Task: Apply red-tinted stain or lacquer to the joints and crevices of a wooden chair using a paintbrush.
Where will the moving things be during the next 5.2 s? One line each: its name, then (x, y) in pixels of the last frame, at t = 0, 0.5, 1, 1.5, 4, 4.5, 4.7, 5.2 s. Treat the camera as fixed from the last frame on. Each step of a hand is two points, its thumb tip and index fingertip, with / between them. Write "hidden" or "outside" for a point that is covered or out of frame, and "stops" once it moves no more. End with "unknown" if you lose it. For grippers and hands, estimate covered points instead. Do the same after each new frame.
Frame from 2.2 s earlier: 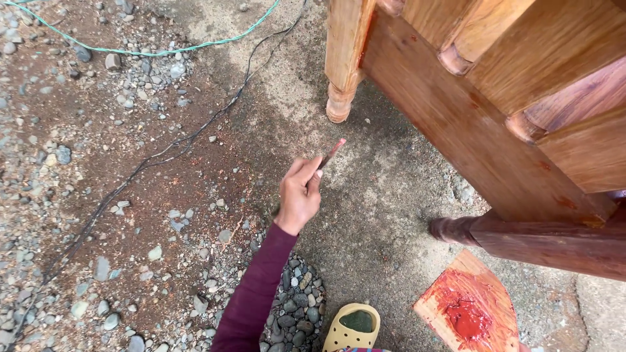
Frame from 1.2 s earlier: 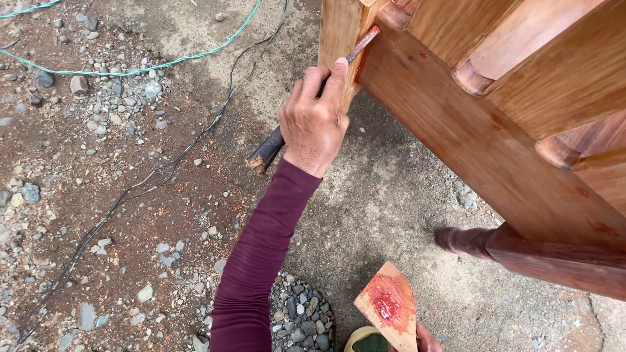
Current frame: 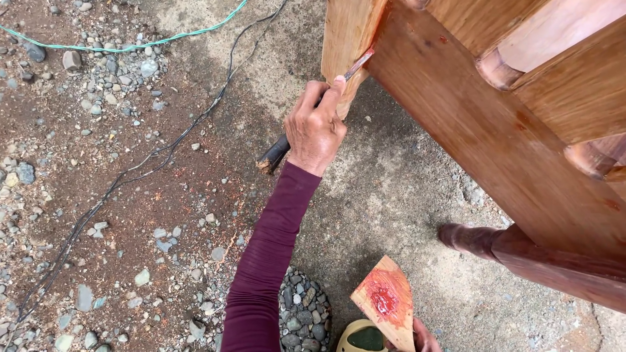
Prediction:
thin applicator tool with black handle: (316, 110) (314, 121) (318, 112) (316, 131) (379, 86) (382, 84) (380, 85) (339, 119)
left hand: (331, 110)/(341, 78) (332, 118)/(339, 91) (331, 113)/(339, 81) (330, 130)/(339, 103) (381, 90)/(378, 68) (384, 89)/(386, 64) (381, 90)/(387, 63) (361, 104)/(359, 73)

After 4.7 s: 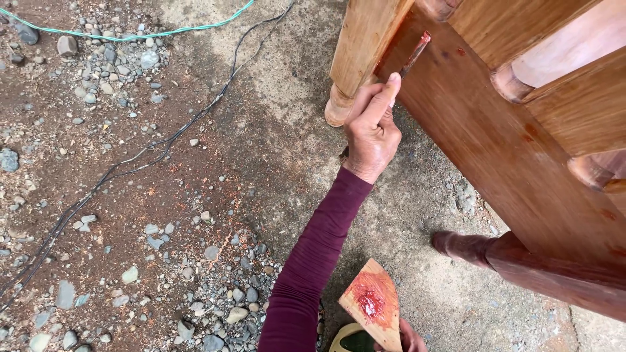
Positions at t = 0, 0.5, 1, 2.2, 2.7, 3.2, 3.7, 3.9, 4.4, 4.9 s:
thin applicator tool with black handle: (387, 94) (350, 122) (375, 215) (452, 186) (450, 181) (437, 188) (437, 175) (425, 168) (433, 132) (450, 122)
wooden palette with red paste: hidden (370, 303) (375, 309) (379, 318) stops
left hand: (387, 99)/(396, 73) (371, 110)/(373, 80) (390, 208)/(397, 190) (467, 184)/(490, 153) (459, 180)/(486, 151) (449, 196)/(485, 156) (444, 180)/(487, 157) (442, 168)/(491, 150) (442, 140)/(490, 131) (454, 132)/(496, 125)

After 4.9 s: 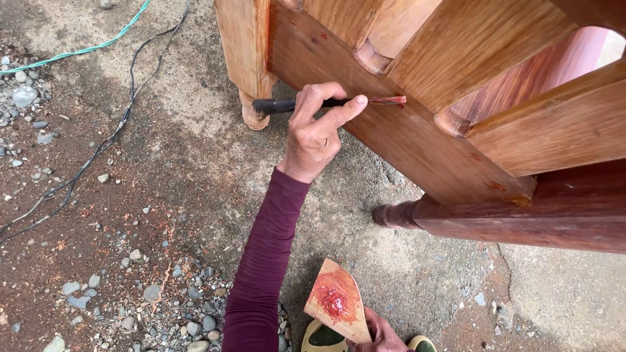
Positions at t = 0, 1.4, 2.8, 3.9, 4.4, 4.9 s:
thin applicator tool with black handle: (329, 103) (377, 215) (402, 208) (430, 214) (420, 222) (276, 264)
wooden palette with red paste: (336, 300) (337, 301) (330, 306) (340, 317) (343, 311) (333, 295)
left hand: (339, 111)/(364, 98) (388, 183)/(385, 157) (421, 162)/(423, 146) (429, 167)/(429, 145) (428, 173)/(430, 154) (262, 229)/(274, 218)

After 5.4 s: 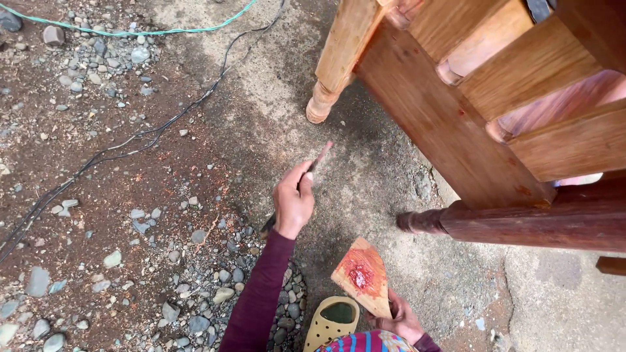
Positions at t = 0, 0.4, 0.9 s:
thin applicator tool with black handle: (298, 188) (304, 194) (311, 203)
wooden palette with red paste: (362, 277) (376, 266) (376, 266)
left hand: (307, 175)/(310, 161) (306, 196)/(306, 190) (312, 208)/(310, 194)
right hand: (378, 325)/(372, 290) (388, 307)/(385, 277) (389, 304)/(390, 269)

